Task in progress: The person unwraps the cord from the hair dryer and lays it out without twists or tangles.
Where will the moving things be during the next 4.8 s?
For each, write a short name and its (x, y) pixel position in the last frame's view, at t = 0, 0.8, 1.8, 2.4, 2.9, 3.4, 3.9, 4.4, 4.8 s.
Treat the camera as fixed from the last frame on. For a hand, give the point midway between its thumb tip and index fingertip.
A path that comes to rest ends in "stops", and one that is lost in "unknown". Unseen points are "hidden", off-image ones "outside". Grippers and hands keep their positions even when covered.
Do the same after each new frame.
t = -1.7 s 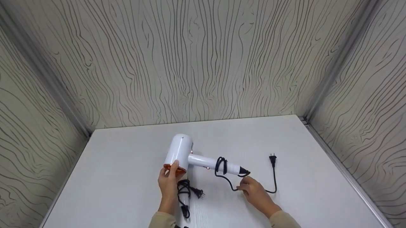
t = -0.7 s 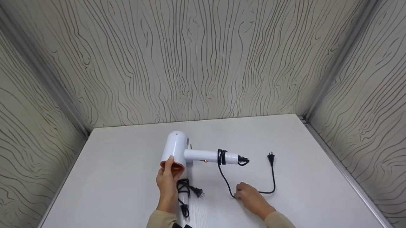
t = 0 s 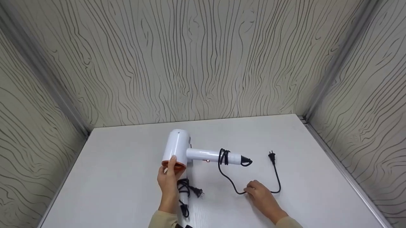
white hair dryer with orange rim: (187, 153) (187, 155) (190, 157) (191, 158) (190, 157) (192, 156) (191, 158) stops
black power cord of the hair dryer: (240, 193) (249, 193) (241, 197) (237, 198) (237, 198) (228, 184) (229, 184) (229, 181) (234, 177)
right hand: (251, 197) (266, 200) (263, 199) (251, 194) (234, 186) (227, 185) (227, 188) (232, 187) (238, 183)

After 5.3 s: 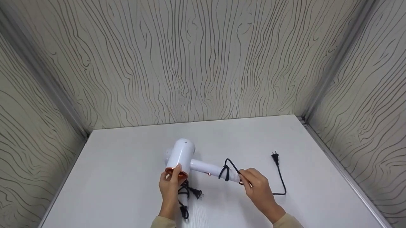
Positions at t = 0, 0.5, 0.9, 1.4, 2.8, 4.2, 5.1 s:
black power cord of the hair dryer: (239, 172) (244, 170) (245, 170) (245, 172) (238, 198) (231, 208) (228, 198)
right hand: (244, 180) (249, 177) (250, 177) (251, 179) (244, 205) (236, 215) (233, 204)

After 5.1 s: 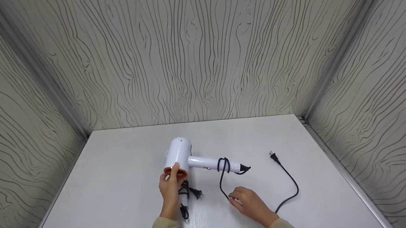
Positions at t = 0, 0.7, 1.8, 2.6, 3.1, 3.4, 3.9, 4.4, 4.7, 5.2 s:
black power cord of the hair dryer: (228, 198) (222, 189) (227, 188) (241, 174) (248, 170) (249, 168) (250, 168) (247, 176) (248, 184) (242, 188)
right hand: (233, 204) (225, 195) (230, 195) (245, 182) (252, 175) (255, 174) (255, 173) (254, 183) (253, 190) (248, 195)

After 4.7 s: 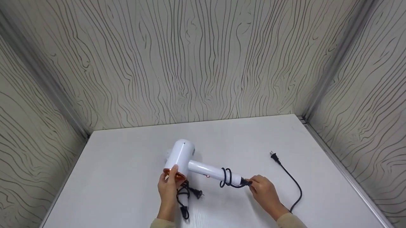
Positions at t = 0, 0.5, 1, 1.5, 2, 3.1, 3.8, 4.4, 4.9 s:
white hair dryer with orange rim: (188, 165) (187, 164) (187, 163) (184, 160) stops
black power cord of the hair dryer: (248, 184) (242, 188) (239, 196) (235, 203) (231, 206) (229, 209) stops
right hand: (253, 190) (248, 195) (245, 202) (241, 208) (237, 213) (235, 215) (235, 207) (235, 193) (230, 187)

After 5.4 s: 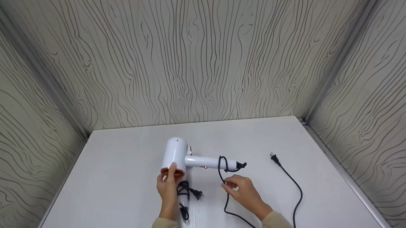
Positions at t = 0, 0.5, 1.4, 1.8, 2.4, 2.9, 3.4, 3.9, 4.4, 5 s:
black power cord of the hair dryer: (225, 208) (226, 208) (231, 204) (238, 201) (244, 200) (248, 199) (253, 200) (254, 206) (235, 195) (229, 204)
right hand: (227, 189) (227, 190) (232, 186) (237, 182) (245, 178) (248, 178) (248, 182) (245, 190) (240, 203) (236, 213)

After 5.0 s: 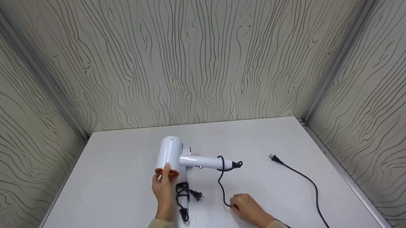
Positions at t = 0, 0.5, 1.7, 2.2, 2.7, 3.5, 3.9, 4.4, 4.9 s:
black power cord of the hair dryer: (229, 205) (227, 213) (228, 205) (231, 207) (233, 208) (237, 208) (242, 208) (250, 206) (253, 206)
right hand: (236, 214) (235, 222) (231, 215) (231, 201) (229, 189) (229, 189) (232, 187) (240, 182) (246, 182)

